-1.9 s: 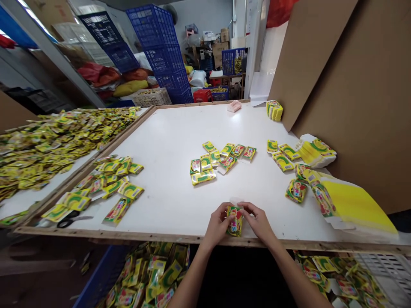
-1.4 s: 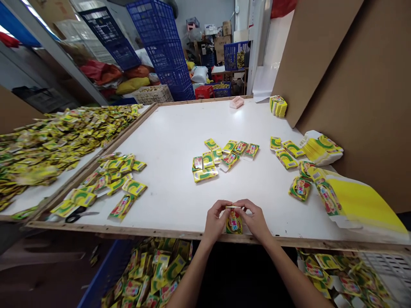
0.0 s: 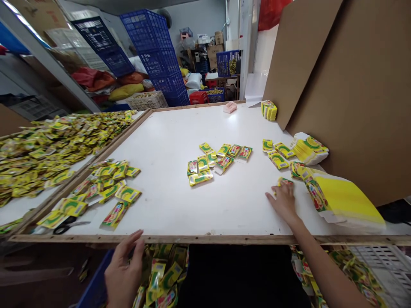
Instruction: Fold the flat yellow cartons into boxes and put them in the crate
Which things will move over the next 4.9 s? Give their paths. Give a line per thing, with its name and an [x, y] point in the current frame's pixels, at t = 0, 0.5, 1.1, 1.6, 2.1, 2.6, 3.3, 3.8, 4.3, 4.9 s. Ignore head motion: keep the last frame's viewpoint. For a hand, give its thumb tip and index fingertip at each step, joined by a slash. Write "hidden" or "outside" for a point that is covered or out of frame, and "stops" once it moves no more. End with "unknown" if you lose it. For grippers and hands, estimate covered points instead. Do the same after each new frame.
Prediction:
small yellow carton: [284, 186] [241, 205] [233, 217] [236, 219] [239, 221] [240, 222] [167, 241] hidden hidden hidden
small yellow carton: [200, 178] [200, 178] [200, 178] [200, 178] [200, 178] [200, 178] [200, 178] [204, 179] [229, 217] [231, 219]
left hand: [148, 239]/[145, 231] [236, 214]/[232, 203] [237, 218]/[233, 203] [237, 211]/[235, 201] [239, 211]/[239, 207] [241, 213]/[242, 211] [169, 225]/[168, 216] [209, 184]/[206, 175] [228, 211]/[223, 203] [230, 213]/[228, 206]
right hand: [267, 194]/[270, 190] [244, 207]/[245, 201] [239, 215]/[238, 202] [243, 207]/[240, 200] [243, 210]/[241, 208] [249, 212]/[243, 210] [246, 209]/[242, 206] [243, 209]/[240, 208] [237, 210]/[237, 205] [236, 209]/[234, 208]

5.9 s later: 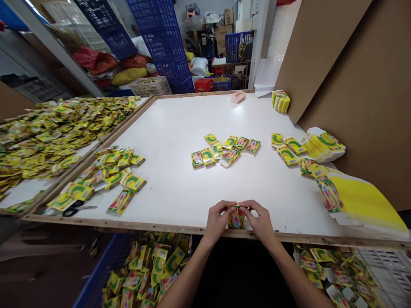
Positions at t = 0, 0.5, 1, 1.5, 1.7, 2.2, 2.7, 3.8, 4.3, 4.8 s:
small yellow carton: [236, 217] [227, 217] hidden hidden hidden hidden hidden hidden hidden hidden
small yellow carton: [196, 158] [196, 158] [196, 158] [196, 158] [195, 172] [187, 201] stops
small yellow carton: [207, 157] [207, 157] [207, 157] [204, 160] [205, 174] [200, 210] stops
small yellow carton: [211, 139] [211, 139] [211, 139] [207, 137] [213, 144] [215, 172] [205, 179] stops
small yellow carton: [218, 149] [218, 149] [218, 149] [213, 152] [217, 163] [216, 197] stops
small yellow carton: [230, 142] [230, 142] [230, 142] [230, 142] [230, 142] [230, 142] [232, 149] [238, 169] stops
small yellow carton: [241, 144] [241, 144] [241, 144] [241, 144] [241, 144] [241, 144] [246, 151] [253, 166] stops
small yellow carton: [277, 139] [277, 139] [274, 135] [248, 145] [266, 192] stops
small yellow carton: [288, 156] [288, 156] [284, 151] [259, 155] [247, 176] [247, 176] [247, 176] [246, 211] [243, 216] [246, 218]
small yellow carton: [295, 145] [295, 145] [295, 145] [295, 145] [289, 142] [261, 170] [266, 192] [283, 214] stops
small yellow carton: [307, 168] [307, 168] [307, 168] [307, 168] [307, 168] [302, 164] [275, 173] [284, 186] stops
left hand: [236, 209]/[238, 206] [223, 211]/[226, 207] unknown
right hand: [242, 209]/[238, 206] [242, 208]/[238, 200] [270, 137]/[281, 133] [251, 156]/[255, 148] [274, 137]/[284, 133] [275, 157]/[282, 154] [263, 176]/[265, 179] [253, 206]/[255, 199] [248, 206]/[245, 204] [248, 209]/[245, 207]

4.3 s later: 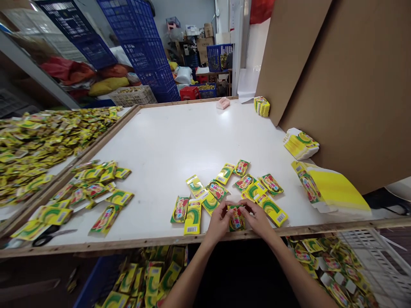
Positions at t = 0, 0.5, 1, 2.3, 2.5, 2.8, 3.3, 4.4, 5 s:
small yellow carton: [193, 216] [193, 216] [193, 216] [193, 216] [193, 216] [193, 216] [193, 216] [193, 216] [215, 216]
small yellow carton: [209, 202] [209, 202] [209, 202] [228, 217] [229, 219] [231, 218] [230, 218] [173, 245] hidden
left hand: [236, 210]/[236, 207] [236, 210]/[237, 207] [238, 212]/[240, 210] [222, 215]/[217, 205] [226, 217]/[227, 211] [227, 212]/[225, 202] [227, 209]/[227, 205] [172, 231]/[175, 225] [215, 209]/[217, 206]
right hand: [241, 208]/[238, 206] [241, 210]/[238, 209] [243, 211]/[240, 211] [233, 206]/[232, 203] [234, 212]/[231, 209] [236, 205]/[232, 201] [233, 207]/[231, 205] [238, 208]/[236, 202] [231, 211]/[229, 205]

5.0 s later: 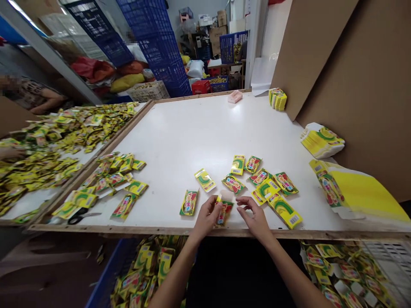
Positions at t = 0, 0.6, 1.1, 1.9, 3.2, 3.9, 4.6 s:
small yellow carton: [223, 210] [231, 214] [231, 215] [231, 216] [226, 213] [232, 217] [233, 219]
left hand: [224, 205]/[225, 201] [228, 209]/[229, 205] [228, 209]/[229, 203] [228, 209]/[227, 202] [223, 214]/[223, 207] [229, 217]/[234, 211] [233, 214]/[236, 210]
right hand: [239, 207]/[237, 202] [235, 204]/[230, 205] [236, 206]/[231, 204] [237, 206]/[232, 203] [232, 202]/[234, 206] [236, 208]/[241, 209] [240, 211]/[242, 214]

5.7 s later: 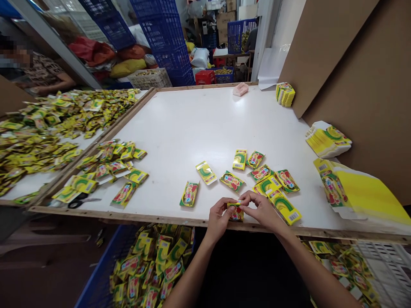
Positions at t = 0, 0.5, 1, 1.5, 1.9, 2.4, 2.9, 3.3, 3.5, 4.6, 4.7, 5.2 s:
small yellow carton: [236, 211] [235, 212] [235, 209] [235, 209] [237, 209] [238, 209] [240, 211] [240, 212] [240, 211] [232, 208] [200, 216] hidden
left hand: [236, 207]/[237, 203] [236, 208]/[236, 202] [233, 206]/[231, 196] [231, 204]/[229, 196] [233, 208]/[232, 200] [234, 209]/[233, 200] [236, 210]/[236, 201] [236, 208]/[239, 203] [236, 208]/[239, 203] [225, 208]/[228, 202] [197, 212]/[200, 208] [199, 195]/[189, 183]
right hand: [241, 205]/[245, 208] [240, 205]/[240, 205] [241, 205]/[239, 200] [242, 205]/[244, 202] [244, 201]/[247, 206] [243, 200]/[247, 207] [248, 203]/[251, 208] [249, 204]/[249, 208] [249, 204]/[250, 207] [247, 203]/[245, 192] [242, 197]/[239, 191] [220, 204]/[217, 203]

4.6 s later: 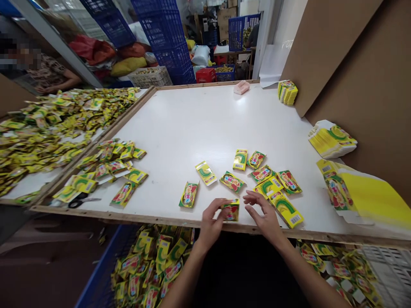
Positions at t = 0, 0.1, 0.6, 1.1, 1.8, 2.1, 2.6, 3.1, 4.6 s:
small yellow carton: [189, 194] [189, 194] [190, 191] [233, 211] [232, 211] [233, 211] [233, 214] [231, 215] hidden
small yellow carton: [231, 210] [198, 219] hidden hidden hidden hidden hidden hidden hidden
small yellow carton: [232, 181] [232, 181] [232, 181] [232, 181] [232, 181] [232, 181] [232, 181] [232, 181] [233, 198]
left hand: [224, 210]/[227, 204] [194, 215]/[198, 210] [198, 196]/[188, 184] [234, 208]/[232, 197] [232, 201]/[234, 196] [233, 200]/[234, 198] [231, 209]/[233, 203] [230, 214]/[229, 204] [232, 205]/[225, 186]
right hand: [246, 205]/[244, 193] [242, 199]/[239, 193] [219, 206]/[216, 204] [241, 205]/[238, 199] [237, 202]/[233, 198] [238, 200]/[235, 199] [240, 208]/[236, 206] [239, 213]/[237, 210] [242, 197]/[240, 185]

